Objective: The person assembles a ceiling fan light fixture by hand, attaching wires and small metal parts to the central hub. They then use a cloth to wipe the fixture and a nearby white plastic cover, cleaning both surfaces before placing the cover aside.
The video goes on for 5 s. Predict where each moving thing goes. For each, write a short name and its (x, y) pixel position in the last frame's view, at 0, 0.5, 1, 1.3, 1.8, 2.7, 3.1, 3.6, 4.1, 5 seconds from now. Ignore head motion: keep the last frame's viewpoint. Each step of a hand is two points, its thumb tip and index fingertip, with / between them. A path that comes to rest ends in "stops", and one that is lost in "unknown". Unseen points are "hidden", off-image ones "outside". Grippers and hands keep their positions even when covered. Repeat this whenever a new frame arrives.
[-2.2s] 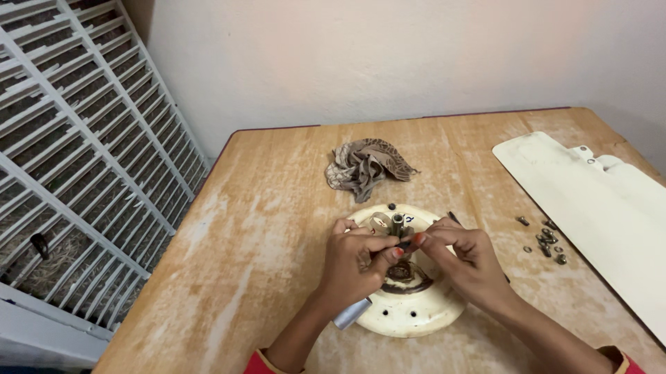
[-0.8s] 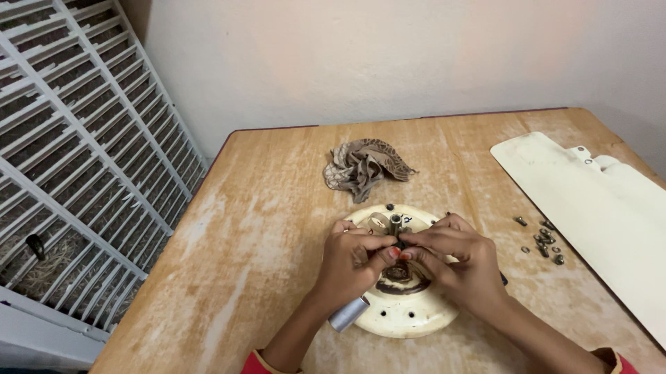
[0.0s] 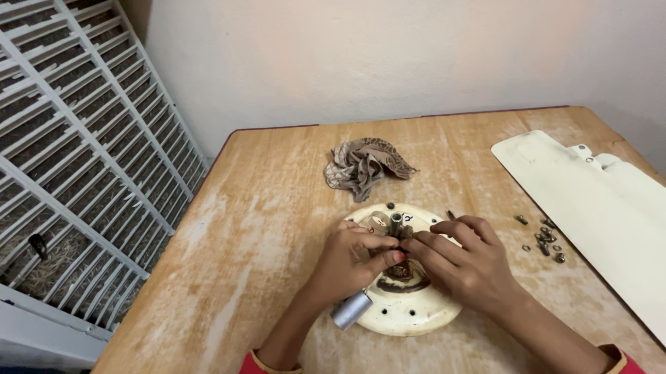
left hand: (401, 261)/(397, 243) (383, 257)/(400, 248) (390, 250)/(397, 238) (394, 251)/(396, 240) (386, 254)/(399, 248) (391, 250)/(397, 240) (383, 252)/(396, 243) (392, 243)/(394, 235) (391, 250)/(393, 237) (402, 255)/(398, 237)
right hand: (420, 256)/(409, 240) (421, 258)/(416, 243) (411, 260)/(411, 221) (418, 247)/(410, 227) (425, 255)/(415, 238) (420, 251)/(409, 234) (412, 255)/(410, 246) (413, 253)/(408, 210) (423, 238)/(419, 223) (423, 249)/(416, 230)

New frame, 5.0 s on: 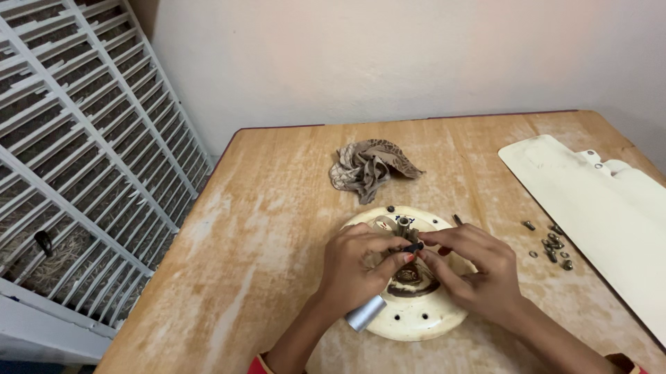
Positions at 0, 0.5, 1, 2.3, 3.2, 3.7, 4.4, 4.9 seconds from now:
left hand: (410, 260)/(406, 242) (407, 261)/(405, 243) (404, 260)/(403, 244) (402, 264)/(403, 251) (385, 260)/(405, 248) (400, 254)/(402, 241) (390, 263)/(405, 254) (397, 256)/(401, 246)
right hand: (430, 254)/(424, 235) (429, 253)/(421, 238) (427, 252)/(423, 251) (431, 259)/(425, 248) (422, 256)/(414, 270) (431, 265)/(424, 254) (430, 268)/(421, 251) (423, 266)/(410, 236)

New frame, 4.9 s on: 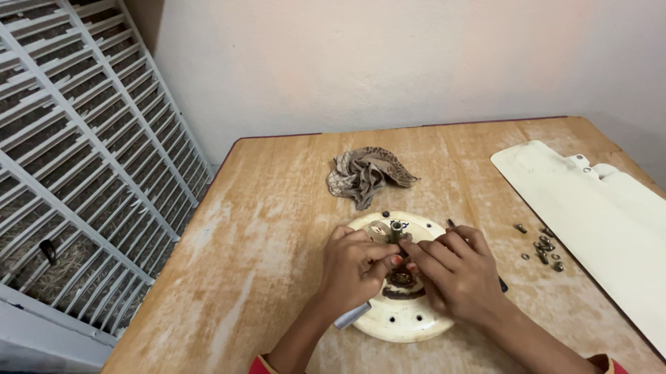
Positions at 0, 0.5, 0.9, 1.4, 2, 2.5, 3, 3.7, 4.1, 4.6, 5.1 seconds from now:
left hand: (394, 259)/(397, 249) (398, 259)/(398, 248) (388, 262)/(400, 255) (385, 265)/(400, 257) (383, 265)/(401, 254) (381, 264)/(398, 250) (381, 265)/(398, 253) (381, 266)/(397, 253) (379, 263)/(396, 250) (387, 264)/(397, 253) (397, 262)/(395, 245)
right hand: (418, 268)/(405, 239) (420, 259)/(410, 237) (418, 261)/(419, 256) (418, 264)/(412, 276) (420, 256)/(410, 272) (426, 247)/(410, 273) (413, 259)/(417, 258) (420, 253)/(412, 269) (422, 260)/(415, 234) (423, 267)/(413, 253) (412, 265)/(406, 235)

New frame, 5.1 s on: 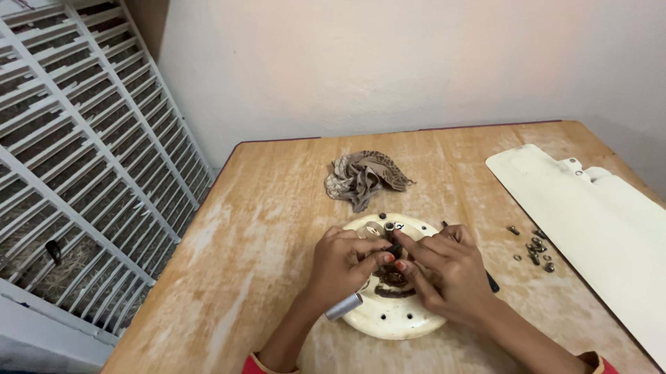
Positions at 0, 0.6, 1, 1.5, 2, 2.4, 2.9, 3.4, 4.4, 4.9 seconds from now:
silver cylindrical capacitor: (343, 306) (347, 307) (356, 302) (355, 292) hidden hidden hidden hidden (343, 283) (365, 282)
wire joint wrapped in black tape: (395, 248) (398, 256) hidden hidden hidden hidden hidden hidden hidden (415, 237)
left hand: (390, 260)/(388, 244) (387, 268)/(386, 238) (379, 289)/(362, 260) (375, 288)/(368, 276) (361, 281)/(361, 272) (350, 266)/(353, 263) (367, 266)/(362, 245) (380, 260)/(373, 254) (353, 301)/(352, 271) (372, 306)/(371, 259)
right hand: (404, 263)/(398, 234) (411, 256)/(409, 222) (409, 259)/(407, 231) (405, 266)/(411, 227) (405, 265)/(407, 245) (404, 266)/(399, 245) (402, 264)/(410, 227) (407, 262)/(407, 231) (398, 277)/(407, 233) (384, 304)/(384, 279)

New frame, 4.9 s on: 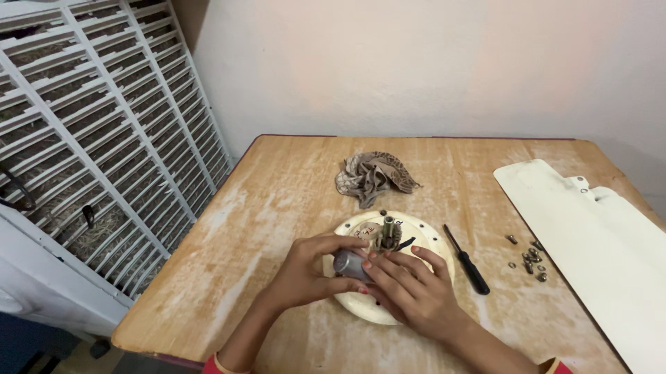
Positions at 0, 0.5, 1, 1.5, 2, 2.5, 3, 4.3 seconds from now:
silver cylindrical capacitor: (354, 266) (365, 286) (385, 275) (430, 224) (422, 241) (421, 252) (409, 251) (402, 249)
left hand: (358, 288)/(362, 246) (345, 248)/(358, 225) (366, 239)/(372, 230) (378, 259)/(381, 233) (400, 268)/(398, 249) (392, 269)/(389, 239) (387, 269)/(388, 241) (387, 268)/(384, 241)
right hand: (369, 288)/(370, 264) (370, 295)/(371, 268) (396, 289)/(393, 266) (438, 242)/(436, 216) (430, 262)/(424, 237) (434, 268)/(425, 242) (423, 265)/(418, 246) (427, 261)/(414, 244)

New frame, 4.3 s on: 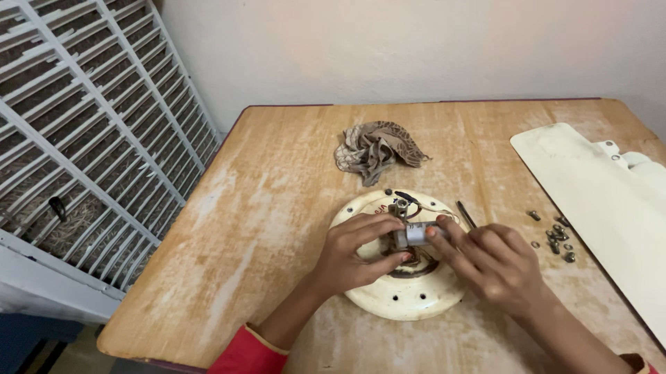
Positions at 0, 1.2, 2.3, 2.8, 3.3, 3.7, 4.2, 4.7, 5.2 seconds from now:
silver cylindrical capacitor: (419, 235) (414, 243) (403, 248) (401, 247) (400, 245) (399, 245) (400, 244) (402, 245) (415, 242)
left hand: (403, 258)/(400, 228) (399, 254)/(400, 226) (392, 262)/(398, 228) (381, 248)/(397, 224) (378, 250)/(397, 226) (376, 248)/(397, 226) (376, 247)/(397, 224) (384, 252)/(400, 231) (404, 254)/(407, 229)
right hand: (447, 247)/(433, 229) (424, 259)/(435, 241) (427, 269)/(426, 243) (417, 269)/(425, 247) (411, 265)/(426, 244) (410, 265)/(422, 244) (407, 261)/(422, 238) (405, 265)/(419, 234) (429, 257)/(432, 228)

